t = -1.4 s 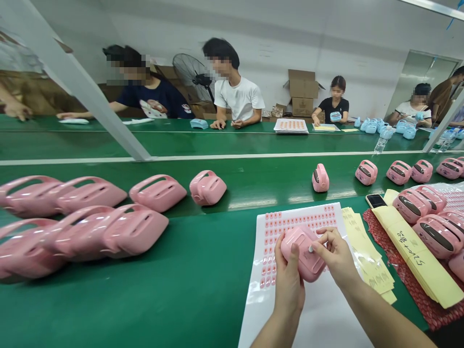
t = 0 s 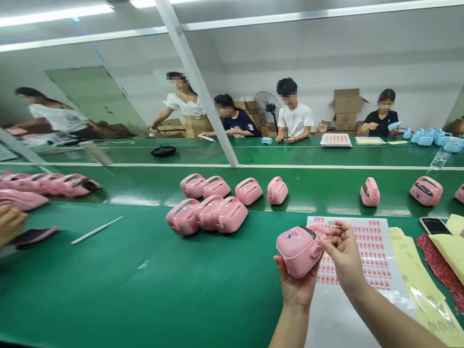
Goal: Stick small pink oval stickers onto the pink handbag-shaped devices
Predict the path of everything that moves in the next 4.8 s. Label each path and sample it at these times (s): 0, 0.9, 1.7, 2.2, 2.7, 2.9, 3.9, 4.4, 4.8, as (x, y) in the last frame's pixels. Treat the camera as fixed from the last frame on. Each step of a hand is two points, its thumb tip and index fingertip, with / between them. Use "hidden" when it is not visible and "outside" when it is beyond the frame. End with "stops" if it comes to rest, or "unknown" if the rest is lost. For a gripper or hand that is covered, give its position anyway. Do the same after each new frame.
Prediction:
pink handbag-shaped device: (300, 250) (312, 253) (290, 261) (304, 272) (325, 281) (330, 283) (347, 298) (347, 193) (367, 187)
left hand: (277, 254)/(297, 237) (292, 250)/(310, 233) (265, 268)/(276, 248) (296, 296)/(280, 264) (328, 311)/(315, 266) (333, 312)/(319, 267) outside/(335, 270) (342, 264)/(338, 243) (345, 273)/(350, 265)
right hand: (322, 238)/(335, 222) (327, 251)/(332, 232) (326, 224)/(323, 204) (314, 228)/(315, 204) (326, 266)/(316, 228) (330, 269)/(317, 226) (338, 260)/(327, 232) (356, 190)/(354, 176) (368, 179)/(373, 172)

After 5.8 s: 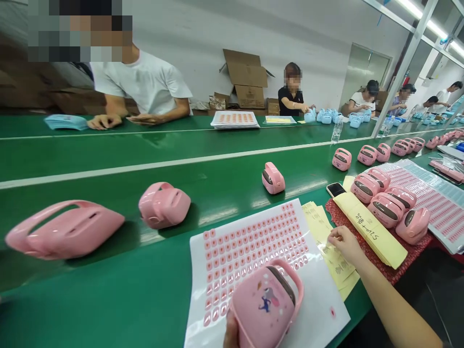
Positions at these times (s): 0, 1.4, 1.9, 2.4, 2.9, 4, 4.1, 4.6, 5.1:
pink handbag-shaped device: (266, 304) (260, 282) (257, 283) (252, 284) (238, 295) (211, 317) (200, 320) (184, 324) (186, 326)
left hand: (222, 311)/(246, 282) (237, 276)/(234, 260) (236, 279)/(227, 262) (232, 277)/(226, 260) (219, 297)/(220, 274) (159, 340)/(195, 290) (147, 347)/(181, 295) outside/(180, 297) outside/(190, 292)
right hand: (328, 240)/(328, 242) (292, 259)/(297, 261) (262, 274)/(268, 275) (265, 279)/(261, 286) (291, 209)/(276, 202) (210, 241)/(183, 233) (209, 240)/(184, 231) (193, 312)/(216, 265) (210, 305)/(193, 292)

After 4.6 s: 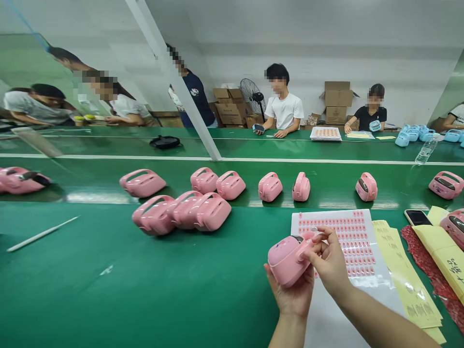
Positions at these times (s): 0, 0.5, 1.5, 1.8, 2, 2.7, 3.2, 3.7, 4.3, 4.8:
pink handbag-shaped device: (291, 260) (293, 262) (278, 263) (304, 273) (312, 276) (322, 282) (342, 256) (346, 178) (364, 181) (364, 181)
pink handbag-shaped device: (301, 188) (301, 188) (301, 188) (301, 188) (301, 188) (301, 188) (301, 188) (301, 188) (315, 181) (322, 244)
left hand: (270, 260)/(289, 243) (276, 263)/(294, 242) (260, 277)/(265, 251) (313, 307)/(293, 250) (315, 306)/(302, 251) (323, 317)/(318, 267) (324, 287)/(314, 255) (333, 263)/(336, 252) (310, 234)/(320, 232) (289, 256)/(298, 229)
right hand: (303, 253)/(315, 231) (311, 255)/(310, 240) (299, 215)/(296, 198) (303, 247)/(297, 214) (315, 260)/(300, 223) (333, 250)/(321, 219) (340, 231)/(335, 220) (351, 180)/(355, 168) (307, 187)/(317, 174) (378, 252)/(377, 246)

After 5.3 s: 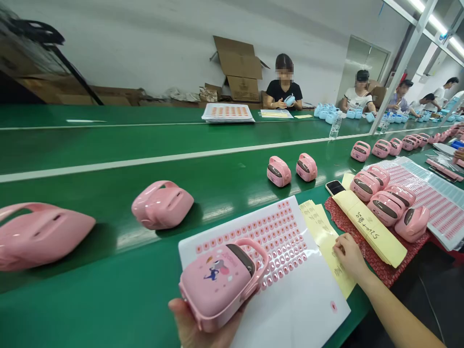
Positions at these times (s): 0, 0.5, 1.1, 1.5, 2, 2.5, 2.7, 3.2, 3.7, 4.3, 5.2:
pink handbag-shaped device: (221, 283) (244, 279) (253, 276) (254, 276) (251, 279) (235, 287) (234, 287) (233, 289) (235, 290) (220, 298) (219, 300)
left hand: (172, 304)/(200, 264) (226, 266)/(227, 252) (230, 272)/(220, 260) (231, 270)/(219, 262) (216, 282)/(225, 262) (203, 301)/(206, 279) (193, 305)/(202, 281) (202, 307)/(196, 290) (204, 303)/(199, 287) (172, 324)/(195, 287) (182, 326)/(213, 277)
right hand: (332, 248)/(337, 253) (321, 239)/(325, 245) (258, 268)/(261, 271) (259, 264)/(263, 270) (286, 211)/(275, 200) (282, 212)/(272, 202) (275, 223)/(268, 201) (270, 226)/(271, 209) (286, 204)/(280, 199) (273, 218)/(270, 205) (241, 293)/(227, 288)

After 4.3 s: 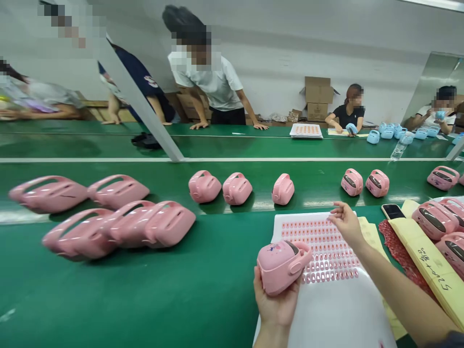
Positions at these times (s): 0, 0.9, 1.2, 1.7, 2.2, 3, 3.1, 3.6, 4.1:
pink handbag-shaped device: (283, 266) (282, 269) (285, 268) (278, 279) (282, 269) (302, 293) (302, 293) (305, 304) (316, 306)
left hand: (261, 266)/(275, 248) (266, 270)/(284, 247) (268, 269)/(279, 246) (258, 285)/(271, 257) (261, 276)/(269, 253) (303, 317)/(292, 269) (303, 317)/(293, 269) (306, 339)/(303, 286) outside/(312, 279)
right hand: (329, 218)/(328, 207) (304, 266)/(301, 255) (307, 261)/(315, 234) (344, 215)/(340, 198) (328, 225)/(334, 212) (309, 274)/(294, 240) (310, 273)/(294, 242) (324, 266)/(311, 236) (314, 263)/(307, 237)

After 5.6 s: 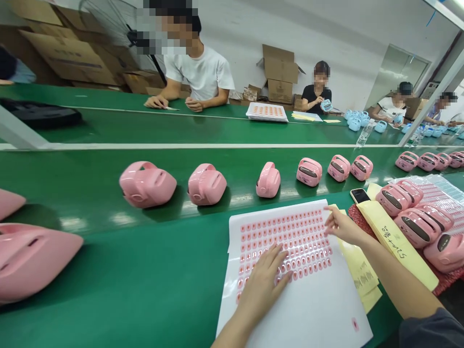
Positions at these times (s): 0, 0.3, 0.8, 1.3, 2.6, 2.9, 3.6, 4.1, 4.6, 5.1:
white sheet of pink oval stickers: (290, 276) (290, 276) (290, 276) (290, 276) (293, 296) (291, 292) (287, 296) (286, 297) (284, 301) (287, 296)
left hand: (287, 269)/(288, 254) (287, 269)/(289, 253) (287, 269)/(289, 254) (282, 281)/(287, 258) (240, 261)/(241, 258) (234, 265)/(223, 267) (229, 262)/(226, 255) (257, 253)/(248, 235) (276, 230)/(267, 242) (253, 229)/(244, 242)
right hand: (327, 232)/(319, 212) (336, 260)/(322, 237) (335, 254)/(320, 241) (341, 272)/(322, 256) (260, 269)/(252, 217) (259, 264)/(254, 220) (289, 243)/(282, 214) (283, 242)/(274, 222) (299, 209)/(295, 205) (297, 208)/(298, 210)

